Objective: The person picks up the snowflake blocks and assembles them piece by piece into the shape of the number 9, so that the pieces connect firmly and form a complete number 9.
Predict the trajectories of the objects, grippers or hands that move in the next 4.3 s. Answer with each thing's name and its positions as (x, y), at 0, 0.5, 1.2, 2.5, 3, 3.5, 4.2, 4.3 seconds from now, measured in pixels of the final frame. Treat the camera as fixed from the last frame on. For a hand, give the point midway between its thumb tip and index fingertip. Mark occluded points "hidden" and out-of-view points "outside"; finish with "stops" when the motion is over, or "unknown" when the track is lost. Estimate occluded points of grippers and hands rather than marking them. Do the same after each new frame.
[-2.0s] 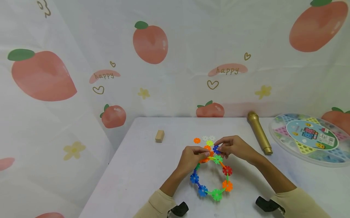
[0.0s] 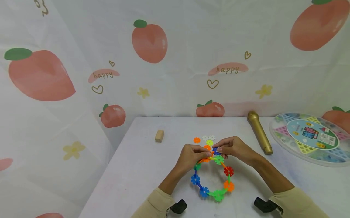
dark blue snowflake block: (216, 151) (216, 152) (213, 149) (210, 150) (208, 150) stops
left hand: (211, 154) (211, 154) (208, 151) (206, 150) stops
right hand: (215, 150) (215, 150) (213, 148) (211, 148) (213, 144) (212, 138) stops

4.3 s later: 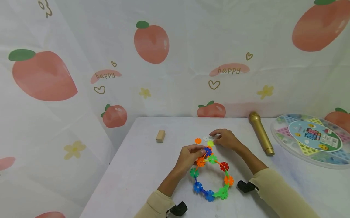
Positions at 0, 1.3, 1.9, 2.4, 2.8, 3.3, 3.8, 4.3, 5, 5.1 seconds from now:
white snowflake block: (212, 138) (218, 145) (215, 146) (215, 145) (215, 147) (215, 148) (214, 149) (213, 149) (210, 150) (210, 150)
right hand: (211, 139) (217, 147) (214, 146) stops

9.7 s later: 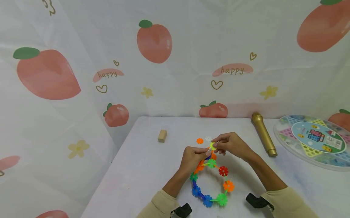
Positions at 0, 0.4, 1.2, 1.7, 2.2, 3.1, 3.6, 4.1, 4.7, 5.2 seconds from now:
orange snowflake block: (213, 156) (213, 156) (213, 156) (213, 156) (213, 156) (212, 158) (215, 157) (219, 147) (218, 145) (216, 145)
right hand: (212, 145) (211, 146) (212, 143) (212, 149) (212, 156) (211, 160) (214, 159) (220, 148) stops

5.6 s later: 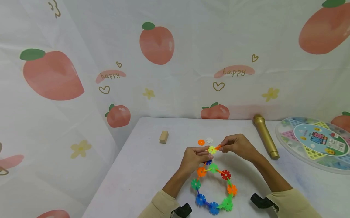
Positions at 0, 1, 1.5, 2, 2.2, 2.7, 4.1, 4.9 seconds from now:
yellow snowflake block: (212, 150) (210, 149) (205, 149) (205, 149) (204, 149) (204, 149) (205, 149) (207, 151)
orange snowflake block: (218, 148) (215, 146) (211, 146) stops
orange snowflake block: hidden hidden (211, 151) (211, 151) (211, 151) (210, 150) (216, 149) (217, 144)
right hand: (220, 150) (216, 147) (216, 149) (210, 149) (209, 149) (208, 151) (215, 148) (216, 143)

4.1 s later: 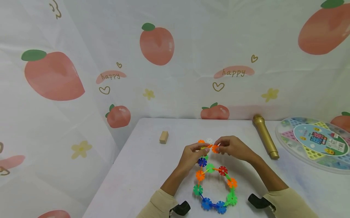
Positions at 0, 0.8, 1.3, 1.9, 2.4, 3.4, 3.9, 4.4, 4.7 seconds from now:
yellow snowflake block: (205, 149) (207, 151) (207, 153) (206, 154) (207, 154) (202, 150) (200, 150) stops
orange snowflake block: (209, 146) (210, 146) (210, 147) (209, 149) (209, 149) (206, 147) (204, 146) stops
orange snowflake block: (215, 149) (217, 144) (215, 145) (213, 146) (214, 146) (212, 146) (210, 146) (208, 146) (207, 147)
right hand: (215, 148) (216, 144) (214, 144) (212, 146) (213, 146) (212, 145) (216, 141) (212, 140) (211, 140)

